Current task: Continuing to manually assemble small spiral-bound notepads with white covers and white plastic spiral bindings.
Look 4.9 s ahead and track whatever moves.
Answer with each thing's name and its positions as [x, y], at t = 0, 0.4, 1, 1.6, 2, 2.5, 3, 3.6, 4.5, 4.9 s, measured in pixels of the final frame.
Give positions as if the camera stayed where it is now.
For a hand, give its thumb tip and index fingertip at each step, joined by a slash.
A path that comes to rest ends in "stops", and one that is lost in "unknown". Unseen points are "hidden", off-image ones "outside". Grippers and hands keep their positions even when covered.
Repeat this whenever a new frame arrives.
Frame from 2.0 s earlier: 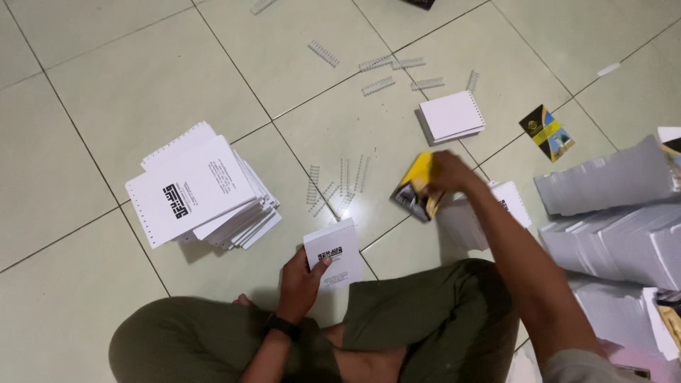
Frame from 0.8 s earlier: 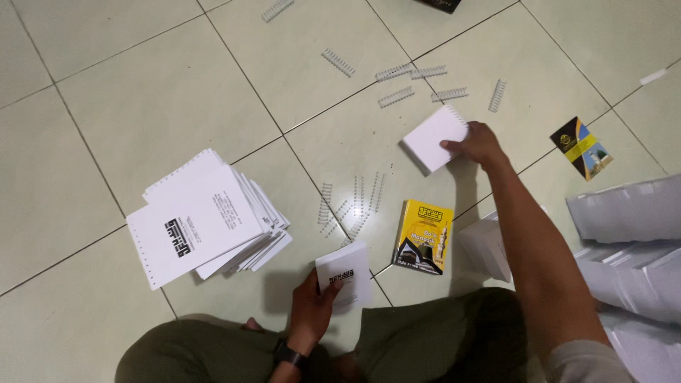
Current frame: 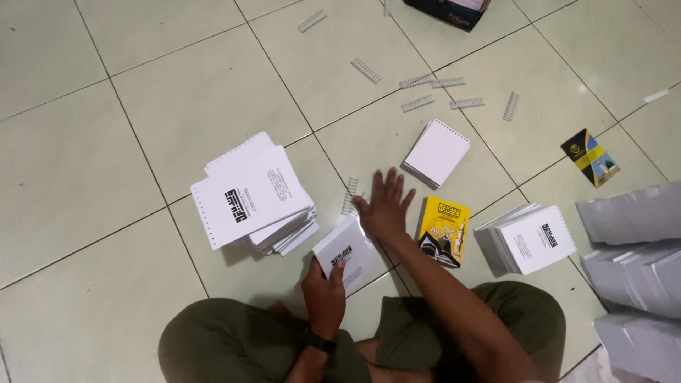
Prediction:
white printed notepad page block: [348, 256] [343, 255] [348, 255] [343, 252] [351, 257] [369, 265] [371, 266] [374, 266] [380, 260] [378, 267]
stack of blank white covers: [436, 153] [436, 153] [411, 162] [399, 206] [400, 216] stops
bunch of white spiral bindings: [437, 93] [437, 93] [437, 93] [437, 93] [437, 93] [437, 93] [434, 86] [361, 148] [360, 163] [361, 157]
left hand: [341, 262]/[336, 254] [340, 265]/[334, 253] [343, 260]/[336, 253] [342, 261]/[332, 248] [346, 260]/[342, 252] [362, 267]/[360, 258] [369, 266]/[363, 262] [368, 267]/[364, 262] [372, 260]/[371, 255] [369, 268]/[367, 262]
right hand: [355, 195]/[379, 171] [392, 155]/[414, 135] [414, 153]/[430, 145] [400, 197]/[412, 178] [401, 206]/[413, 189] [468, 130]/[490, 118] [446, 72]/[460, 57] [356, 144]/[346, 117] [323, 166]/[314, 143] [366, 172]/[363, 152]

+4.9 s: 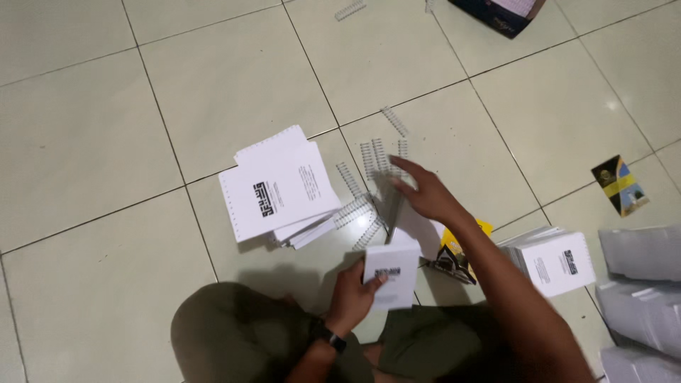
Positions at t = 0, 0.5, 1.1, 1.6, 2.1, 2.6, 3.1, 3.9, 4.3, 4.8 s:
white printed notepad page block: [392, 276] [389, 283] [380, 284] [384, 291] [382, 300] [361, 283] [362, 283] [373, 291] [377, 280] [379, 285]
single yellow cover: hidden hidden hidden [468, 244] [466, 260] [358, 282] [359, 282] [395, 263] hidden hidden
single blank white cover: hidden hidden hidden hidden hidden hidden [422, 226] [370, 292] [377, 282] [380, 287]
left hand: [383, 276]/[381, 269] [371, 290]/[377, 276] [376, 287]/[370, 276] [381, 288]/[377, 274] [381, 296]/[378, 283] [353, 270]/[347, 261] [358, 272]/[353, 266] [371, 281]/[363, 266] [370, 296]/[365, 279] [366, 295]/[358, 274]
right hand: [392, 179]/[390, 157] [401, 289]/[402, 264] [434, 282]/[450, 250] [463, 282]/[454, 265] [486, 280]/[482, 263] [405, 271]/[412, 250] [425, 260]/[414, 252] [391, 307]/[404, 278] [383, 289]/[387, 281] [382, 297]/[386, 292]

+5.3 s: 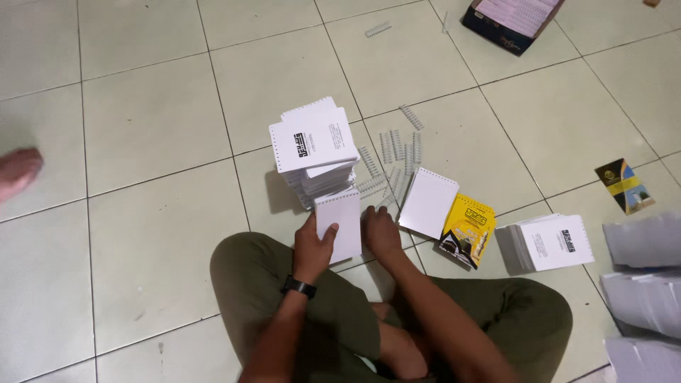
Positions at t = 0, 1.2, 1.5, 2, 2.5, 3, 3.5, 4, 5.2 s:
white printed notepad page block: [338, 226] [356, 236] [387, 260] [389, 266] [391, 270] [393, 274] [392, 272] [393, 272] [394, 279]
single blank white cover: [338, 226] [356, 236] [387, 260] [389, 266] [391, 270] [393, 274] [392, 272] [393, 272] [394, 279]
white spiral binding: [383, 203] [414, 219] [398, 227] [395, 232] [404, 237] [402, 236] [401, 233] [398, 235] [402, 239]
left hand: [335, 223]/[330, 217] [356, 229]/[353, 224] [386, 254]/[383, 242] [385, 264]/[385, 251] [385, 265]/[386, 247] [388, 266]/[392, 245] [392, 265]/[389, 240] [389, 263]/[390, 237] [392, 269]/[389, 245]
right hand: [369, 226]/[371, 211] [417, 219]/[411, 205] [410, 230]/[408, 214] [398, 237]/[393, 225] [399, 240]/[400, 230] [393, 245]/[394, 229] [391, 242]/[394, 234] [390, 240]/[395, 234] [397, 243]/[401, 240]

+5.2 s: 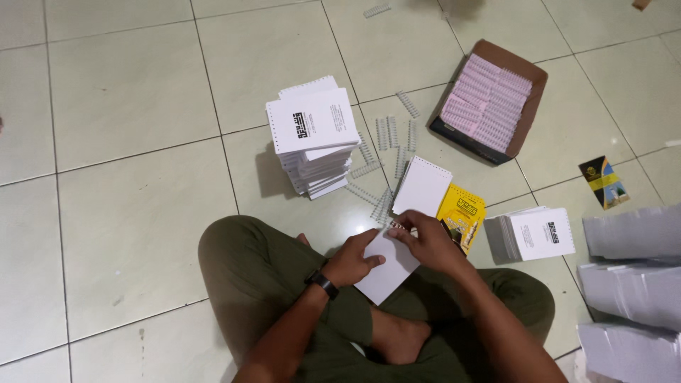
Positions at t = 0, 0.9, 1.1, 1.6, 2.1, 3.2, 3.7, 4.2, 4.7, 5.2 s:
right hand: [391, 230]/[396, 228] [395, 232]/[402, 231] [396, 235]/[403, 234] [403, 239]/[411, 238] [409, 242]/[417, 241] [406, 238]/[410, 234] [397, 234]/[398, 230] [389, 231]/[392, 224] [397, 238]/[402, 231] [403, 248]/[411, 238]

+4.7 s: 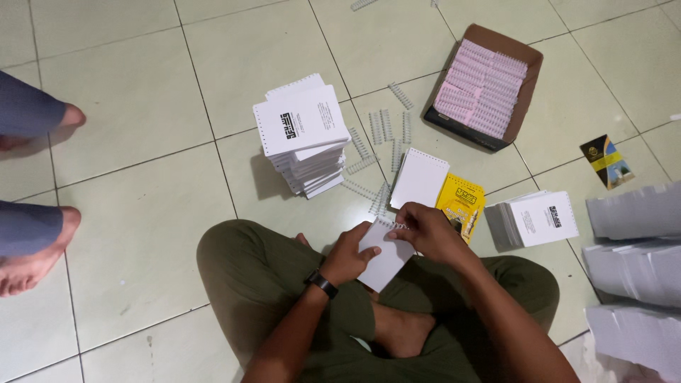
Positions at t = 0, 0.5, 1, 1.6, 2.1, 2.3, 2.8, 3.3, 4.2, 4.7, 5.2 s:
white printed notepad page block: [383, 255] [383, 254] [385, 256] [387, 258] [388, 257] [387, 255] [385, 250] [376, 241] [380, 239] [386, 231] [391, 228]
single blank white cover: [383, 255] [383, 254] [385, 256] [387, 258] [388, 257] [387, 255] [385, 250] [376, 243] [380, 239] [386, 231] [391, 228]
white spiral binding: [395, 224] [396, 225] [397, 227] [398, 226] [397, 226] [398, 226] [400, 226] [377, 235] [383, 219] [389, 196] [395, 194]
left hand: [380, 246]/[381, 236] [379, 247]/[380, 236] [379, 250]/[383, 238] [379, 253]/[382, 238] [380, 251]/[383, 235] [380, 249]/[383, 235] [378, 250]/[379, 237] [363, 248]/[365, 235] [373, 243]/[368, 230] [379, 241]/[376, 216] [381, 237]/[382, 215]
right hand: [394, 234]/[400, 227] [402, 243]/[409, 233] [401, 239]/[403, 225] [393, 233]/[393, 226] [393, 237]/[397, 228] [400, 241]/[404, 227] [406, 240]/[412, 229] [382, 254]/[395, 225] [389, 253]/[391, 244] [408, 234]/[412, 227] [494, 135]/[504, 125]

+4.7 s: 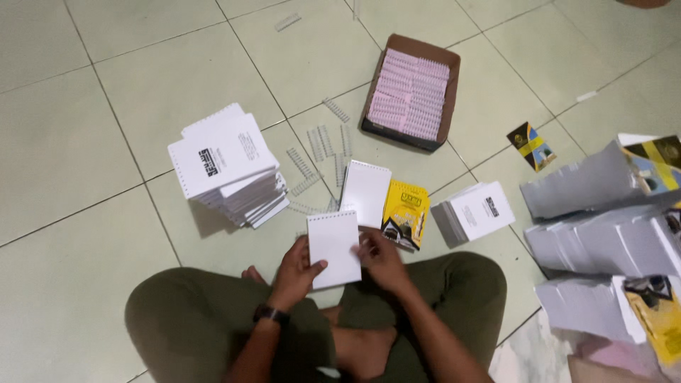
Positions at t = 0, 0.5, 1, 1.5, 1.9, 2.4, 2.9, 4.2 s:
white printed notepad page block: [334, 249] [338, 246] [341, 246] [346, 237] [442, 156] stops
single blank white cover: [334, 249] [338, 246] [341, 246] [346, 237] [442, 156] stops
white spiral binding: [332, 214] [337, 211] [341, 212] [342, 205] [454, 136] [448, 138] stops
cardboard box of spiral bindings: [411, 93] [410, 91] [374, 85] stops
white printed notepad page block: hidden hidden hidden hidden [477, 200] [477, 200] [481, 207] [231, 160]
left hand: [326, 261]/[321, 237] [328, 257]/[326, 235] [329, 258]/[331, 241] [333, 250]/[329, 237] [330, 248]/[330, 235] [329, 252]/[330, 239] [316, 245]/[319, 239] [204, 166]/[193, 153]
right hand: [356, 248]/[359, 240] [424, 138]/[432, 127] [405, 127]/[405, 116] [359, 238]/[365, 223] [449, 156]/[470, 157] [461, 183]/[478, 170] [481, 215]/[497, 207] [262, 168]/[282, 114]

